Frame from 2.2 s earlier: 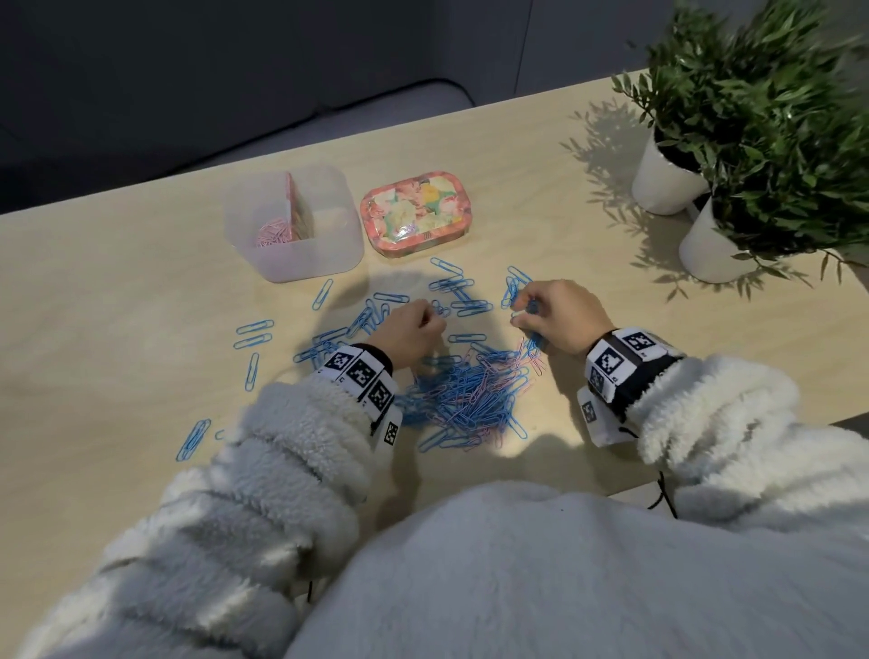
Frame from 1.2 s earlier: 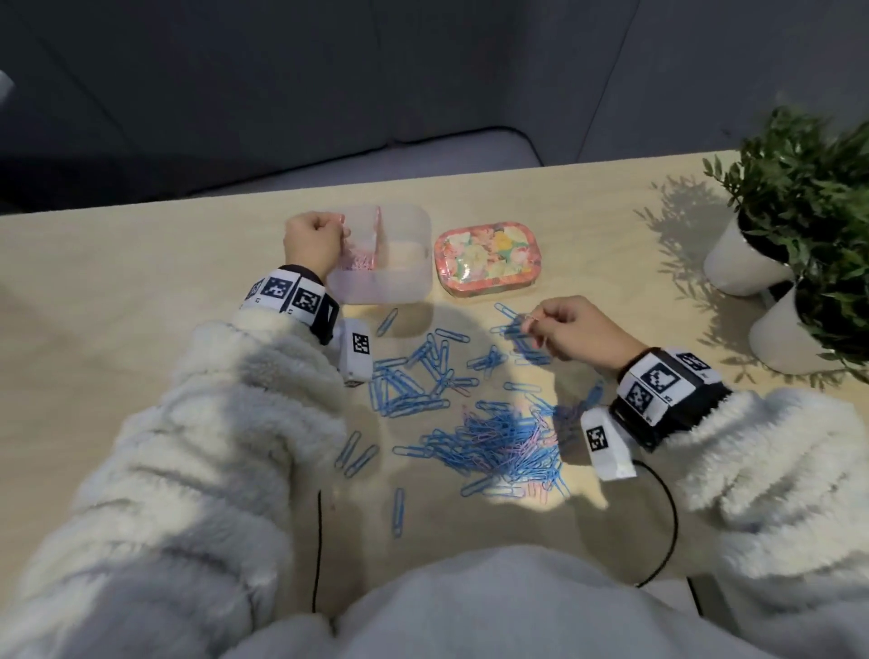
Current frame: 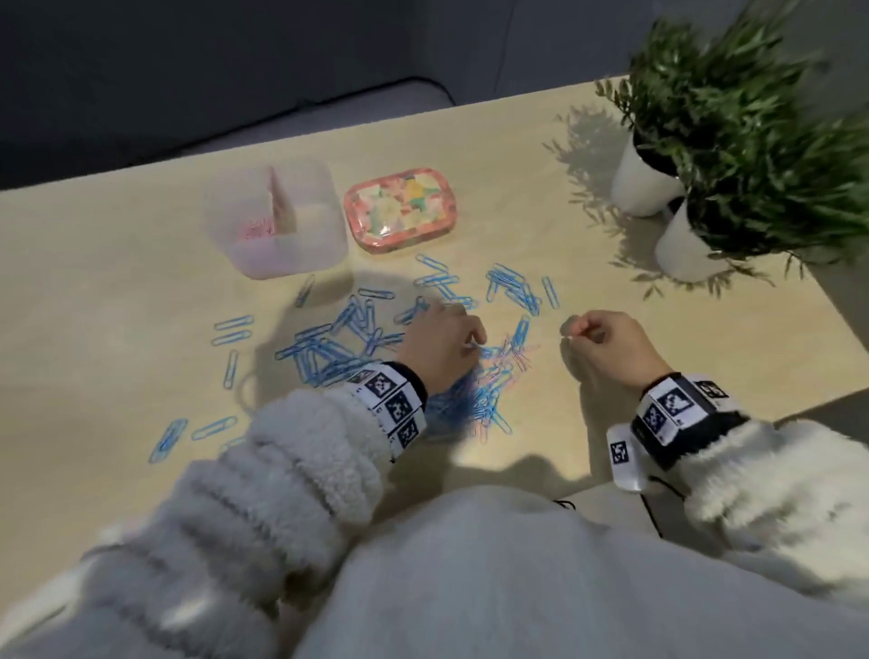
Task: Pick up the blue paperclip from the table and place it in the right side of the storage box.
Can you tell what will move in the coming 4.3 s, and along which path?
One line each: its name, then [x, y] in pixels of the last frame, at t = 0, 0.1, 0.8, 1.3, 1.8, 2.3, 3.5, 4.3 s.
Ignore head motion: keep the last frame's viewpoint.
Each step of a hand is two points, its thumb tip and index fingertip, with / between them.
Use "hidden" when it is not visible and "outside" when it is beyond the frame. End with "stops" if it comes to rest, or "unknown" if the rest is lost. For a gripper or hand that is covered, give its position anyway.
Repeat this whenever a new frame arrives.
small bunch of pink paperclips: [517, 356] [517, 356] [535, 339] [500, 362] [525, 313] [525, 367] [528, 296] [249, 203]
left hand: [475, 346]/[480, 339] [492, 355]/[496, 348] [476, 324]/[481, 322] [456, 315]/[450, 336] [453, 356]/[450, 346] [429, 329]/[436, 346] [462, 353]/[455, 362] [244, 270]/[242, 279]
right hand: [572, 344]/[571, 342] [552, 355]/[560, 350] [545, 342]/[541, 344] [489, 370]/[491, 364] [519, 319]/[518, 317] [509, 393]/[524, 379] [531, 287]/[509, 287] [251, 190]/[224, 192]

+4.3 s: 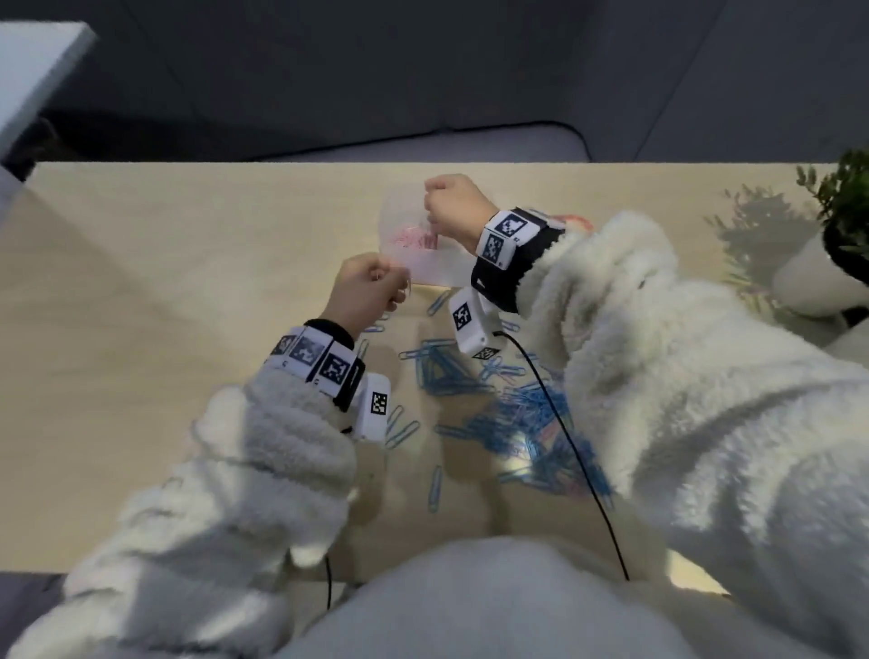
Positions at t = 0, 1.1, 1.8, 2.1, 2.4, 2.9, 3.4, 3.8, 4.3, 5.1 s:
left hand: [405, 274]/[404, 282] [553, 370]/[554, 361] [566, 373]/[560, 368] [561, 380]/[547, 367] [555, 377]/[545, 375] [491, 342]/[499, 354] [499, 355]/[494, 354] [461, 334]/[456, 327] [491, 373]/[487, 375] [475, 348]/[471, 350]
right hand: [431, 206]/[411, 203] [581, 386]/[581, 385] [631, 371]/[625, 365] [644, 370]/[631, 367] [617, 397]/[613, 401] [582, 372]/[587, 372] [563, 363]/[562, 376] [503, 370]/[515, 367] [547, 371]/[535, 366] [521, 365]/[527, 375]

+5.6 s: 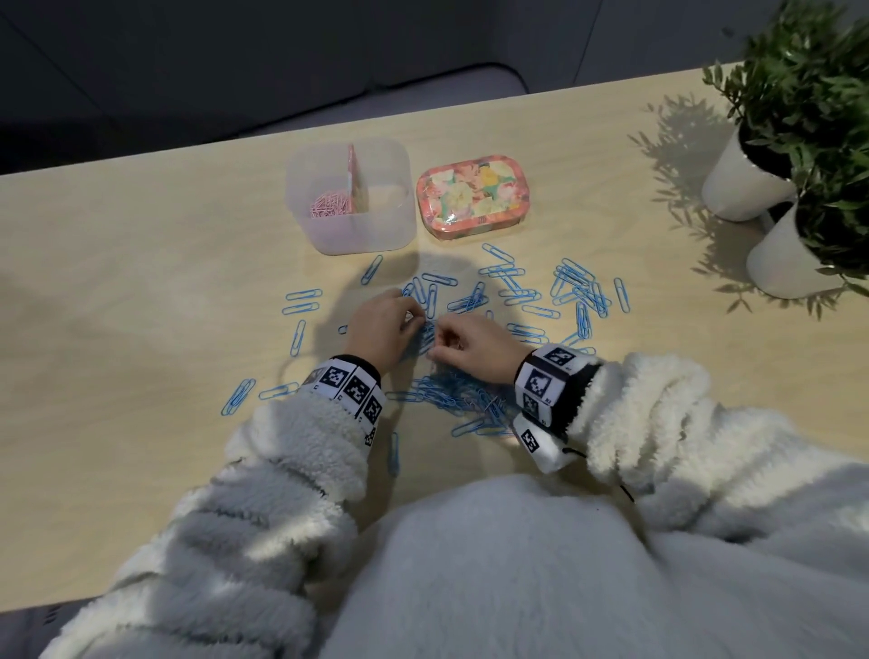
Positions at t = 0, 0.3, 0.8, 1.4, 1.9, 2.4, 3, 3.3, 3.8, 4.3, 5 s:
small bunch of pink paperclips: hidden hidden [543, 315] [524, 333] [531, 328] [554, 349] [518, 287] [399, 212] hidden hidden hidden
left hand: [420, 314]/[419, 315] [403, 296]/[400, 310] [478, 351]/[467, 356] [462, 363]/[462, 355] [486, 357]/[477, 342] [472, 335]/[471, 338] [493, 362]/[484, 359] [405, 325]/[398, 337] [315, 189]/[311, 198] [354, 205]/[356, 185] [474, 382]/[477, 376]
right hand: [429, 349]/[438, 352] [449, 340]/[447, 340] [544, 317]/[539, 318] [519, 339]/[512, 337] [518, 335]/[526, 336] [542, 332]/[542, 342] [515, 274]/[510, 286] [394, 201]/[380, 201] [373, 155]/[357, 154] [570, 358]/[562, 346] [544, 367]/[529, 362]

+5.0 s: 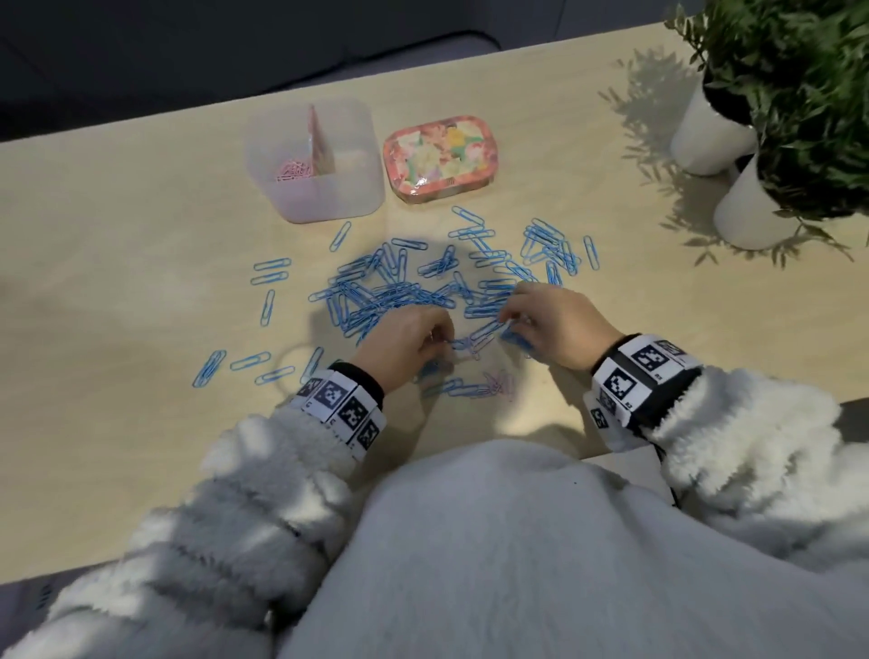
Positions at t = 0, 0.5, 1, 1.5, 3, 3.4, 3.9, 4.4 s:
small bunch of pink paperclips: [500, 385] [500, 385] [500, 385] [500, 385] [500, 385] [500, 385] [493, 380] [504, 315]
left hand: [445, 342]/[448, 337] [412, 334]/[417, 320] [422, 327]/[424, 326] [414, 323]/[417, 326] [423, 311]/[422, 298] [436, 322]/[414, 342] [448, 363]/[447, 356] [410, 322]/[410, 323]
right hand: [514, 325]/[500, 321] [475, 353]/[479, 341] [465, 343]/[462, 337] [469, 337]/[458, 329] [483, 317]/[480, 320] [506, 316]/[503, 316] [491, 383]/[488, 378] [506, 315]/[486, 310]

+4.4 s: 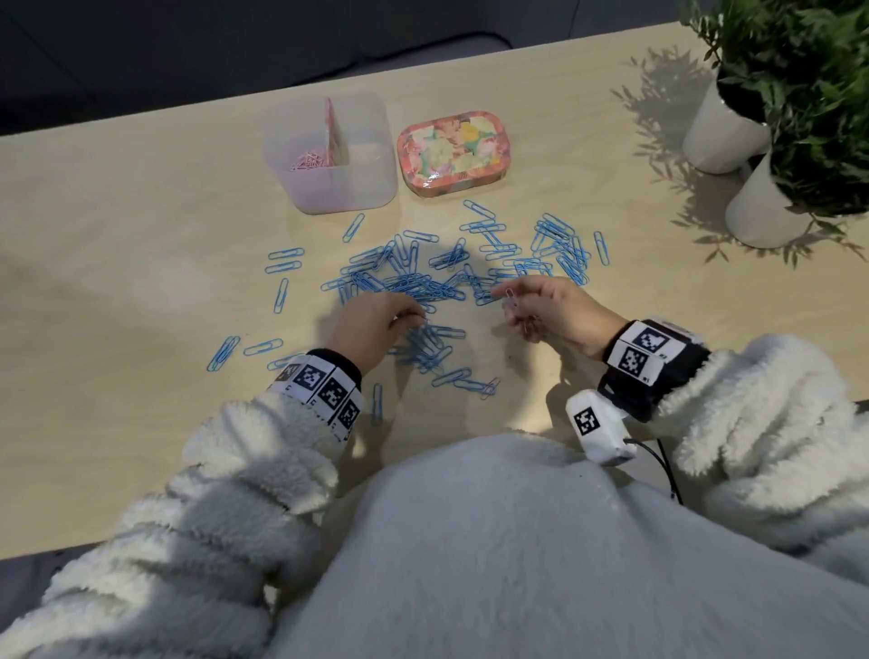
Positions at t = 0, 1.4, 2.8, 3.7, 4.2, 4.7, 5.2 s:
small bunch of pink paperclips: [513, 307] [512, 348] [286, 153] hidden hidden hidden hidden
left hand: [420, 312]/[420, 313] [436, 311]/[428, 319] [336, 308]/[348, 301] [481, 322]/[490, 324] [524, 319]/[527, 320] [284, 126]/[293, 132] [385, 307]/[375, 290]
right hand: [516, 307]/[496, 301] [499, 363]/[510, 362] [375, 111]/[353, 105] [559, 286]/[568, 292] [563, 278]/[564, 282] [569, 259]/[562, 257] [417, 309]/[415, 280]

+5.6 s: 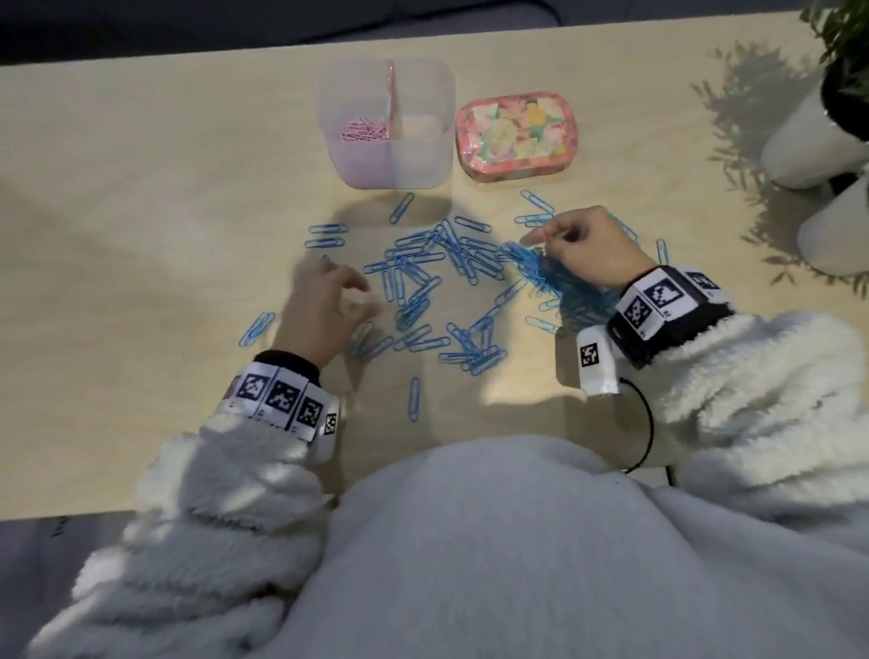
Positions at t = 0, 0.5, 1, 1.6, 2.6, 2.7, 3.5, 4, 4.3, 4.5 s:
small bunch of blue paperclips: [257, 329] [331, 313] [343, 261] [382, 283] [404, 96] [414, 131] stops
small bunch of blue paperclips: hidden [405, 250] [389, 259] [412, 261] [415, 131] stops
small bunch of blue paperclips: hidden hidden hidden hidden [439, 329] [439, 329] [409, 324] [417, 325] [425, 302] [432, 205]
small bunch of blue paperclips: hidden hidden hidden hidden [374, 338] [374, 338] [372, 354] [394, 338] [398, 330] [398, 324]
left hand: [374, 306]/[361, 290] [333, 310]/[328, 306] [356, 291]/[341, 257] [378, 287]/[379, 278] [404, 82]/[410, 106] [354, 142]/[362, 150] [382, 367]/[358, 314] [391, 352]/[386, 331] [386, 334]/[388, 325] [389, 327]/[388, 317]
right hand: [550, 242]/[533, 242] [490, 251]/[470, 247] [374, 276]/[389, 244] [418, 269]/[418, 267] [499, 155]/[487, 166] [502, 201]/[487, 208] [403, 345]/[390, 291] [433, 320]/[417, 315] [437, 295]/[422, 292] [433, 205]/[425, 205]

